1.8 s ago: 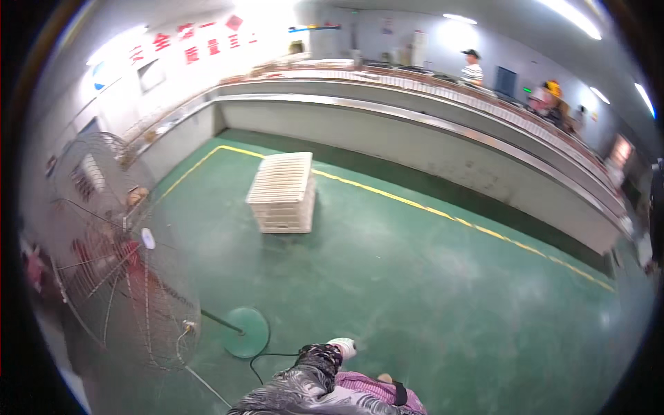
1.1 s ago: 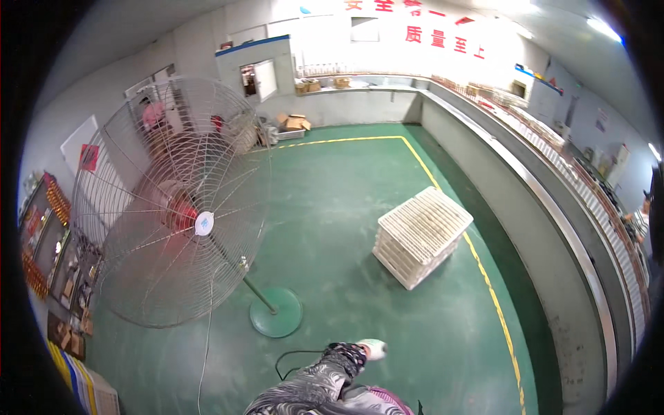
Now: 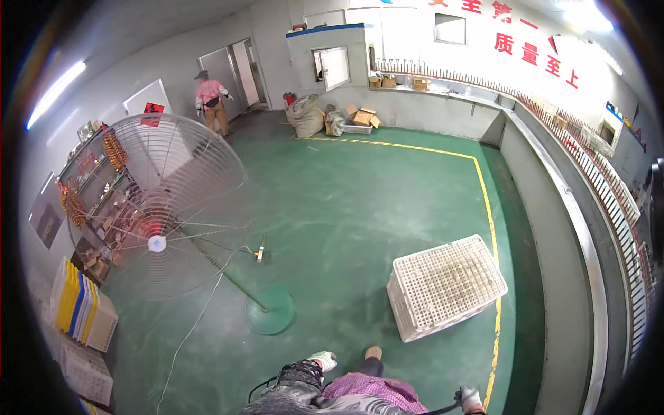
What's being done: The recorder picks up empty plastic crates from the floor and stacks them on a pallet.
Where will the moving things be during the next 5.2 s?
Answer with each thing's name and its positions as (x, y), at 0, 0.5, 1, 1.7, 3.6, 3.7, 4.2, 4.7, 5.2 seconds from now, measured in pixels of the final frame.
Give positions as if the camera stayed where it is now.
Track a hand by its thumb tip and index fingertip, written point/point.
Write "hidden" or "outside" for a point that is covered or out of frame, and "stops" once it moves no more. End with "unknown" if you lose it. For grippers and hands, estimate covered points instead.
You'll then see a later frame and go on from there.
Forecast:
white plastic crate stack: (446, 287) (446, 287) (446, 287) (446, 287) (446, 287) (446, 287) (483, 258) (489, 241) (493, 240)
left hand: (336, 365)/(334, 360) (363, 322)/(361, 316) (322, 370)/(321, 370) (358, 319)/(355, 315) (433, 301)/(433, 295) (432, 302)/(431, 296) (445, 278)/(441, 282) (470, 261)/(454, 263) (445, 251)/(437, 254)
right hand: (461, 390)/(459, 391) (454, 378)/(455, 381) (455, 326)/(454, 334) (478, 327)/(477, 334) (476, 371)/(472, 378) (467, 382)/(462, 389) (464, 355)/(459, 361) (487, 282)/(491, 281) (500, 268)/(506, 262)

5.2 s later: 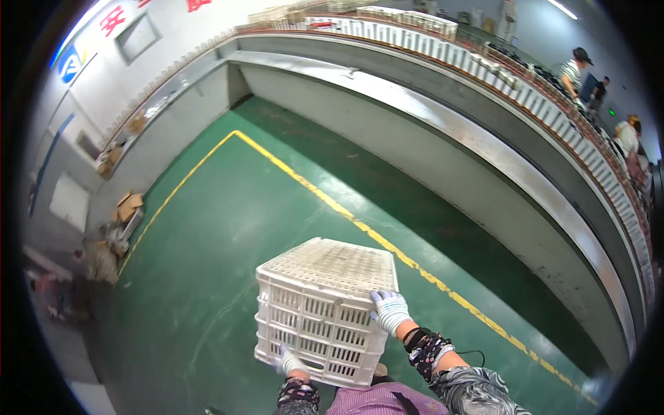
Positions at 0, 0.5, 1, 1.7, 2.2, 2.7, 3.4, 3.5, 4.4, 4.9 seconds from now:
white plastic crate stack: (326, 311) (328, 295) (357, 277) (582, 350) hidden hidden hidden hidden hidden hidden
left hand: (287, 341)/(285, 346) (285, 351)/(298, 356) (303, 332)/(314, 332) (582, 316)/(578, 321) unknown
right hand: (375, 311)/(376, 292) (380, 297)/(385, 281) (411, 287)/(419, 272) (568, 392)/(562, 395) unknown

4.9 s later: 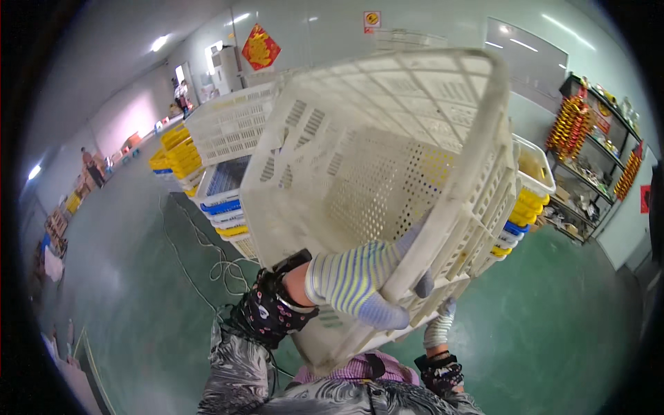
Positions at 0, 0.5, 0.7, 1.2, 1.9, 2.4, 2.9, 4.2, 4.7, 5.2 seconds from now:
white plastic crate stack: (379, 202) (132, 312) (121, 308) (116, 314) (106, 316) (113, 313) (120, 310) stops
white plastic crate stack: (230, 124) (230, 124) (230, 124) (230, 124) (230, 124) (230, 124) (230, 124) (230, 124) (230, 124) (109, 243)
left hand: (405, 322)/(440, 262) (102, 375)/(106, 367) (102, 370)/(110, 361) (100, 328)/(91, 308) (111, 308)/(114, 293) (116, 310)/(117, 293) (108, 309)/(110, 293) (131, 306)/(136, 303) (132, 289)/(137, 287) (145, 289)/(150, 287)
right hand: (452, 300)/(445, 294) (203, 391)/(209, 379) (157, 400)/(170, 392) (128, 374)/(135, 365) (97, 354)/(108, 348) (105, 355)/(115, 347) (127, 362)/(146, 355) (72, 324)/(69, 312) (82, 260)/(85, 247) (108, 249)/(117, 238)

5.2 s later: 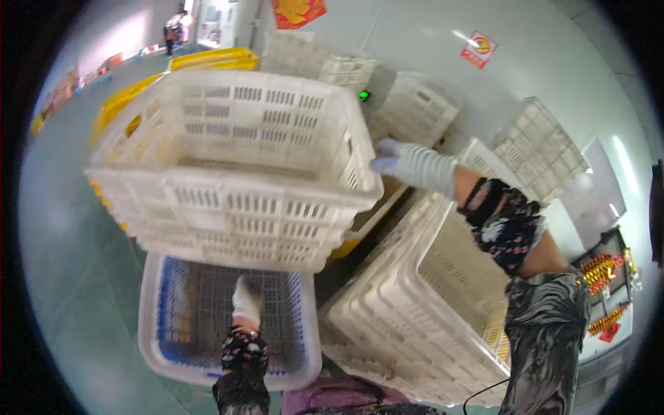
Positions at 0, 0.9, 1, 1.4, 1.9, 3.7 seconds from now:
white plastic crate stack: (239, 171) (261, 147) (262, 131) (374, 35) (411, 12) (438, 118)
left hand: (250, 279)/(257, 272) (213, 241)/(239, 230) (215, 229)/(243, 217) (228, 117)/(265, 109) (320, 91)/(318, 88) (341, 107)/(336, 103)
right hand: (374, 170)/(377, 151) (336, 118)/(345, 118) (356, 95)/(361, 93) (567, 38)/(547, 31) (590, 58)/(575, 53) (495, 190)/(509, 191)

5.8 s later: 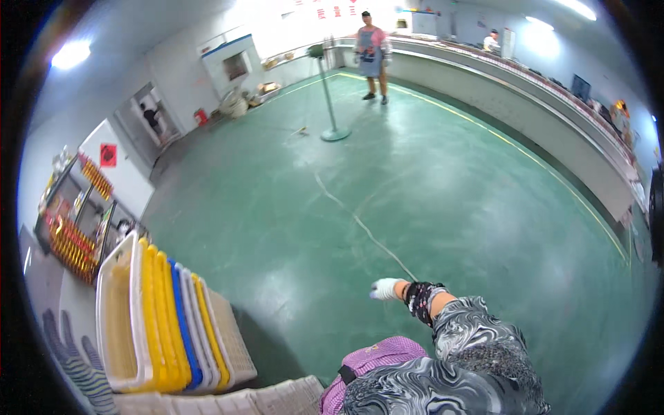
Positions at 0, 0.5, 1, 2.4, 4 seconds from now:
left hand: (90, 347)/(69, 327) (235, 119)/(232, 99) (323, 223)/(319, 226) (378, 136)/(377, 139) (411, 79)/(410, 81)
right hand: (373, 294)/(379, 292) (466, 292)/(465, 293) (456, 257)/(457, 260) (465, 143)/(465, 146) (455, 94)/(455, 96)

